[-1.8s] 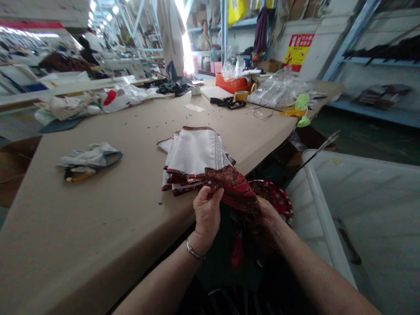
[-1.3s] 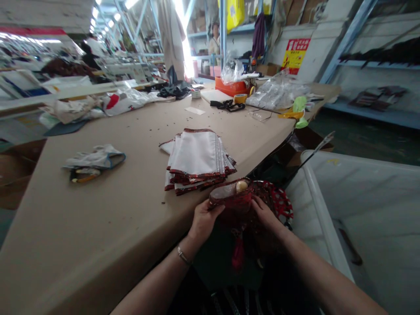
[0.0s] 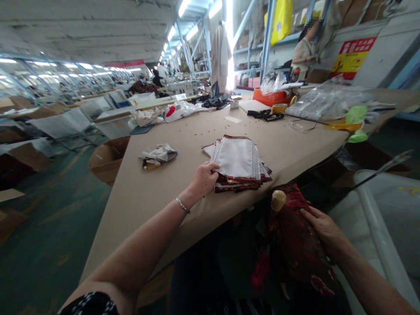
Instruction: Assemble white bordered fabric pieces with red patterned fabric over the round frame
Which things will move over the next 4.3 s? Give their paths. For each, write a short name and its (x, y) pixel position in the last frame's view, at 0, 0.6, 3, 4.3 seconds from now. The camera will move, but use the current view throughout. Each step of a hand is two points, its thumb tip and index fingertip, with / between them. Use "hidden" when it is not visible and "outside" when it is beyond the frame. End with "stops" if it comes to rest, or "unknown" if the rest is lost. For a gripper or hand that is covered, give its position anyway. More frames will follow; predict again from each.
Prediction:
red patterned fabric sleeve with white lining: (303, 241) (302, 257) hidden hidden
red patterned fabric sleeve with white lining: (236, 158) (239, 158) (278, 203) (317, 234)
left hand: (215, 173)/(221, 168) (225, 172)/(229, 173) (264, 194)/(264, 195) (218, 176)/(218, 174)
right hand: (298, 211)/(293, 209) (240, 180)/(238, 167) (281, 203)/(276, 203) (320, 220)/(320, 223)

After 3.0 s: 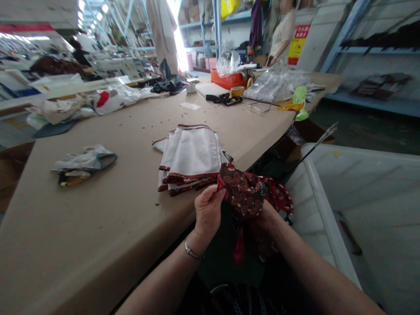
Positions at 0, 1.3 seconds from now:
red patterned fabric sleeve with white lining: (241, 192) (277, 211)
left hand: (224, 189)/(224, 190) (164, 182)/(164, 179)
right hand: (244, 192)/(240, 193) (278, 199)/(278, 202)

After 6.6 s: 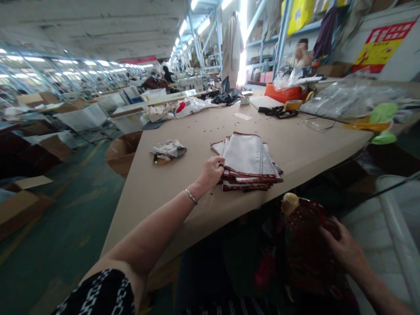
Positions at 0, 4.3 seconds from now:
red patterned fabric sleeve with white lining: (244, 155) (330, 251)
left hand: (221, 167)/(226, 161) (235, 166)/(239, 169)

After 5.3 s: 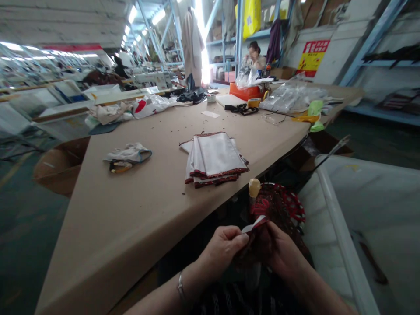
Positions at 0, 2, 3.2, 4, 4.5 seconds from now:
red patterned fabric sleeve with white lining: (256, 241) (253, 189) (278, 226) (275, 245) (275, 245)
red patterned fabric sleeve with white lining: (219, 154) (219, 154) (219, 154) (231, 167) (251, 240)
left hand: (249, 233)/(241, 244) (248, 188)/(249, 184) (214, 178)/(217, 177) (208, 186)/(207, 185) (250, 231)/(242, 244)
right hand: (261, 225)/(255, 230) (254, 193)/(249, 196) (283, 206)/(283, 206) (248, 187)/(239, 183) (256, 227)/(252, 234)

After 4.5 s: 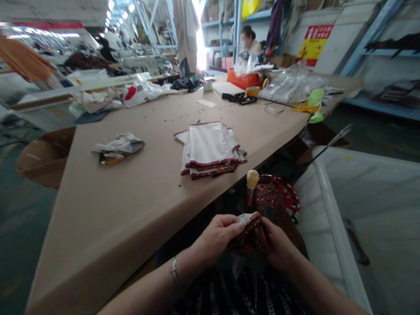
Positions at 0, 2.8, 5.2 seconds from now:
red patterned fabric sleeve with white lining: (248, 231) (275, 217) (275, 221)
red patterned fabric sleeve with white lining: (209, 144) (209, 144) (254, 188)
left hand: (247, 223)/(239, 235) (193, 164)/(199, 160) (243, 190)/(245, 195)
right hand: (253, 218)/(249, 226) (281, 197)/(281, 195) unknown

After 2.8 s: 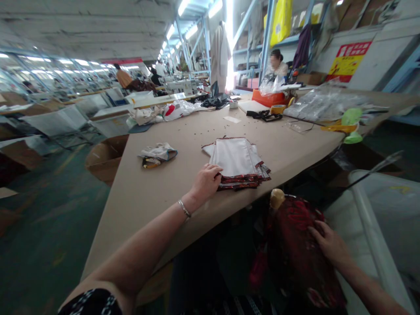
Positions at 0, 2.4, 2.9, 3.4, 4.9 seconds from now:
red patterned fabric sleeve with white lining: (234, 157) (278, 207) (287, 202) (269, 212) (315, 247)
left hand: (219, 175)/(225, 172) (265, 208)/(267, 214) (275, 206)/(272, 195) (246, 210)/(247, 212) (259, 154)/(262, 156)

